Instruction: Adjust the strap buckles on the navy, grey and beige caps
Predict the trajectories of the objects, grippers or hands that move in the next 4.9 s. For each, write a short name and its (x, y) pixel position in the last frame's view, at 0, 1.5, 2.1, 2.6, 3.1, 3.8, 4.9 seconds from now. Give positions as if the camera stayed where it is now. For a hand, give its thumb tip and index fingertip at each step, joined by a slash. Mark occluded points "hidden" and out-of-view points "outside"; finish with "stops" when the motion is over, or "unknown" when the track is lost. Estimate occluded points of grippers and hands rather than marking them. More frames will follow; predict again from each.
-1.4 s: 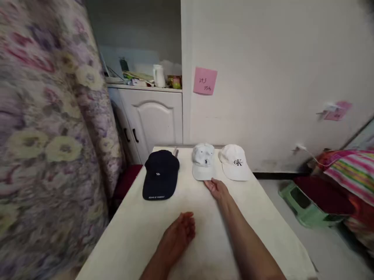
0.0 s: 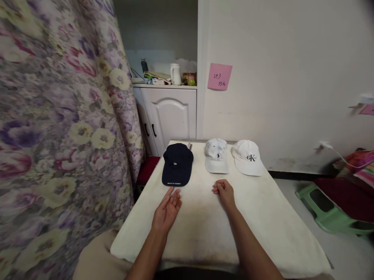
navy baseball cap: (178, 164) (174, 137) (216, 202) (218, 212) (221, 226) (231, 259) outside
left hand: (171, 196)/(172, 187) (171, 155)/(170, 147) (206, 227)/(208, 218) (193, 214)/(200, 214) (201, 206)/(203, 201) (198, 246)/(198, 235) (199, 251)/(200, 255)
right hand: (216, 183)/(217, 183) (217, 179)/(217, 181) (234, 177)/(222, 179) unknown

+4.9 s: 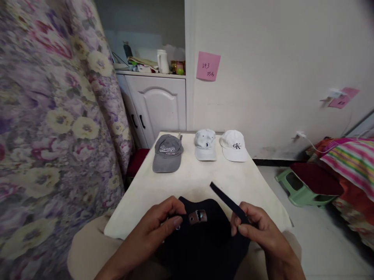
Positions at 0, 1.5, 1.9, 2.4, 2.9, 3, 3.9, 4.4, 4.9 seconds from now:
navy baseball cap: (205, 237) (207, 241) (205, 244) (203, 239) (197, 246) stops
left hand: (183, 216)/(184, 221) (200, 218)/(202, 224) (202, 218)/(203, 224) (185, 213)/(188, 219) (181, 221)/(185, 225) (181, 220)/(184, 224) (183, 218)/(185, 223) (186, 219)/(187, 223) (189, 220)/(187, 225)
right hand: (237, 228)/(236, 228) (213, 216)/(216, 211) (200, 224)/(204, 210) (233, 191)/(226, 192) (204, 211)/(200, 219) (200, 214)/(196, 220) (194, 218)/(195, 228) stops

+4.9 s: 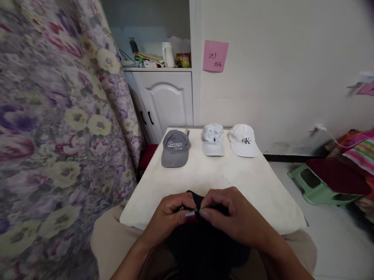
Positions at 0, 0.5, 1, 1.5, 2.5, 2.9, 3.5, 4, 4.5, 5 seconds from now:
left hand: (196, 214)/(195, 219) (198, 213)/(197, 219) (198, 212)/(198, 218) (199, 213)/(196, 216) (201, 210)/(196, 214) (203, 212)/(197, 217) (205, 210)/(201, 217) (208, 213)/(201, 220) (212, 217)/(201, 223) (214, 223)/(200, 227)
right hand: (203, 214)/(203, 221) (206, 214)/(209, 220) (206, 213)/(207, 218) (205, 210)/(208, 216) (205, 212)/(209, 218) (205, 213)/(207, 218) (208, 213)/(213, 220) (214, 214)/(217, 222) (217, 216)/(218, 225) (214, 219)/(220, 229)

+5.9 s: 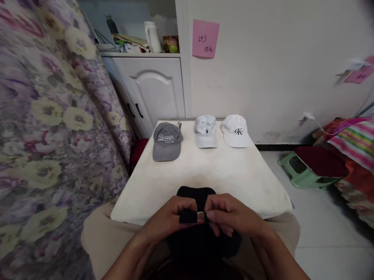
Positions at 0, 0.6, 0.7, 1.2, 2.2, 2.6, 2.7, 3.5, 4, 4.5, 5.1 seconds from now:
left hand: (203, 222)/(189, 222) (200, 211)/(197, 228) (197, 206)/(198, 225) (199, 213)/(198, 225) (206, 213)/(198, 220) (206, 212)/(199, 218) (207, 212)/(199, 218) (206, 209)/(199, 223) (201, 210)/(202, 223) (206, 227)/(204, 222) (194, 198)/(199, 217)
right hand: (205, 216)/(208, 221) (207, 217)/(212, 223) (207, 216)/(212, 222) (206, 217)/(210, 223) (210, 215)/(214, 219) (208, 211)/(213, 216) (209, 210)/(214, 215) (206, 214)/(210, 217) (206, 214)/(210, 217) (205, 214)/(210, 218) (210, 206)/(215, 215)

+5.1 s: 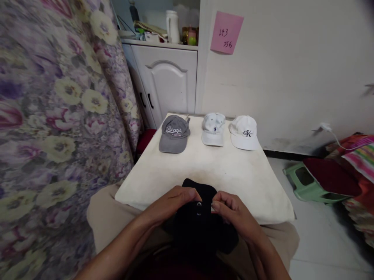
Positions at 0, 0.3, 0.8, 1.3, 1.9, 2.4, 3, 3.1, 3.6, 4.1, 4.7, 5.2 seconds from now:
navy baseball cap: (203, 222) (204, 224) (202, 221) (203, 221) (203, 219) (204, 220) (210, 223) (211, 223) (213, 222) (212, 223) (211, 226) (211, 227)
left hand: (197, 191)/(200, 210) (208, 218)/(202, 214) (203, 208)/(198, 211) (206, 207)/(200, 212) (205, 206)/(197, 211) (202, 206)/(194, 210) (214, 215)/(207, 221) (211, 214)/(207, 219) (211, 219)/(217, 206) (202, 218)/(209, 209) (207, 213)/(203, 220) (208, 211)/(204, 218)
right hand: (211, 201)/(215, 211) (211, 200)/(216, 211) (213, 205)/(216, 212) (211, 207)/(214, 217) (215, 199)/(216, 211) (225, 212)/(219, 202) (218, 216)/(219, 210) (220, 214)/(221, 208) (223, 216)/(222, 210) (222, 215)/(222, 211) (215, 219)/(216, 213) (214, 219)/(213, 219)

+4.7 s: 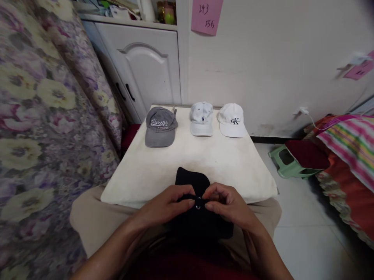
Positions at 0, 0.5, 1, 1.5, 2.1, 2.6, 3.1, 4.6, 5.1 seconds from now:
left hand: (196, 202)/(193, 209) (197, 201)/(193, 207) (197, 199)/(195, 205) (201, 211)/(205, 197) (199, 207)/(203, 197) (199, 204)/(202, 197) (200, 205)/(203, 198) (200, 205)/(201, 204) (201, 203)/(202, 205)
right hand: (204, 206)/(205, 201) (203, 207)/(202, 207) (205, 196)/(208, 201) (208, 196)/(214, 201) (209, 196)/(214, 200) (212, 199)/(213, 200) (211, 200)/(212, 202) (205, 202)/(207, 206) (206, 203)/(210, 207)

